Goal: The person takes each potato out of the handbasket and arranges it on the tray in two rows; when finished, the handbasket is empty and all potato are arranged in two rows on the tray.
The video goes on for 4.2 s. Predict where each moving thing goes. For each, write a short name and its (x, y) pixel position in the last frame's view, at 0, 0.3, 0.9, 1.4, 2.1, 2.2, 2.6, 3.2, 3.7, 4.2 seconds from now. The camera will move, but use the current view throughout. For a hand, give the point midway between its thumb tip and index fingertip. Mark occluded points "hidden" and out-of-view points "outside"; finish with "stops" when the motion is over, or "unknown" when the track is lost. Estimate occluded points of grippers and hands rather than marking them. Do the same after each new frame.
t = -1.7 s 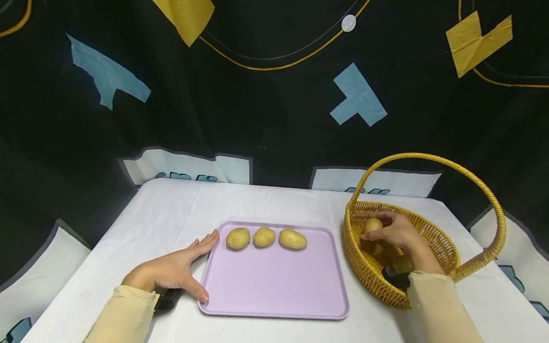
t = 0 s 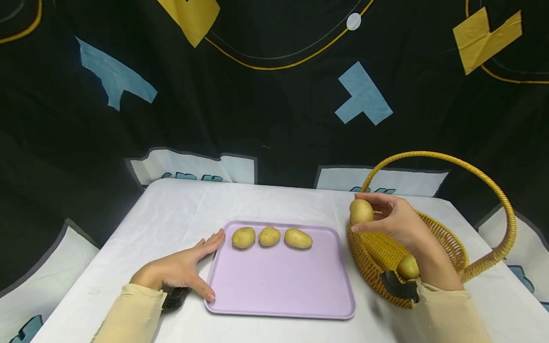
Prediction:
yellow potato: (361, 212) (336, 224) (325, 237) (322, 241) (323, 240) (323, 240) (325, 241) stops
right hand: (346, 211) (323, 224) (312, 236) (310, 239) (310, 237) (310, 237) (310, 235) (312, 227) (327, 219) (339, 219)

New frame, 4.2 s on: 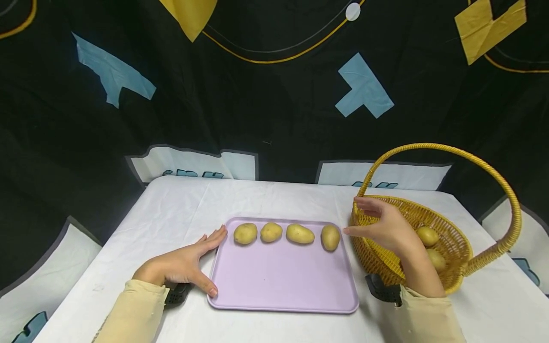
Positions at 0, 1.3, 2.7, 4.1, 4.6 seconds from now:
yellow potato: (414, 260) (414, 260) (398, 239) (279, 252) (247, 267)
right hand: (340, 214) (393, 246) (382, 240) (270, 252) (239, 266)

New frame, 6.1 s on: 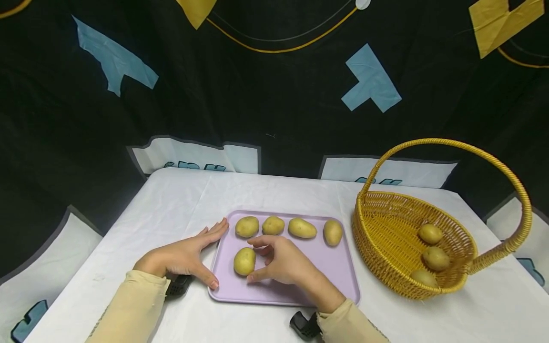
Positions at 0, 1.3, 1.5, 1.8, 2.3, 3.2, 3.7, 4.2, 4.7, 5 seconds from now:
yellow potato: (430, 233) (430, 233) (430, 233) (430, 233) (430, 233) (408, 227) (377, 220) (373, 223) (369, 197) (344, 206)
right hand: (242, 260) (313, 210) (337, 201) (363, 197) (395, 209) (397, 226) (370, 223) (361, 223) (357, 197) (334, 207)

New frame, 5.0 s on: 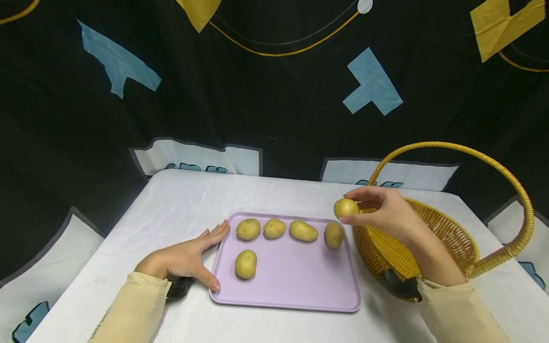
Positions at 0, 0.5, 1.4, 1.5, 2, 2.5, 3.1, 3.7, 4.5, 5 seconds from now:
yellow potato: (346, 209) (297, 242) (274, 267) stops
right hand: (335, 210) (287, 243) (266, 267) (265, 267) (264, 267) (264, 267) (264, 268) (268, 263) (304, 234) (323, 225)

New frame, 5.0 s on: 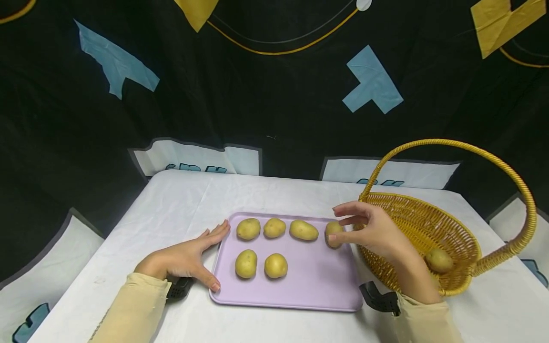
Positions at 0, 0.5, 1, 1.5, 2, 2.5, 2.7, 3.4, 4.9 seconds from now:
yellow potato: (439, 261) (439, 261) (439, 261) (439, 261) (429, 256) (420, 251) (412, 241) (383, 220) (309, 264)
right hand: (324, 224) (337, 217) (374, 209) (396, 222) unknown

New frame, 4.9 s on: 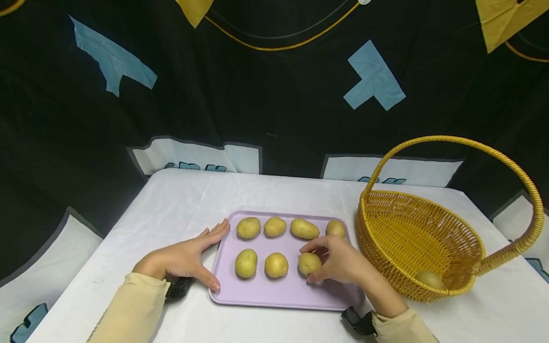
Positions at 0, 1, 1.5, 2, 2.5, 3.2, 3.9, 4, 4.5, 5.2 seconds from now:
right hand: (298, 266) (295, 269) (296, 267) (298, 266) (301, 264) (318, 252) (350, 230) (358, 227) (392, 243) (399, 264)

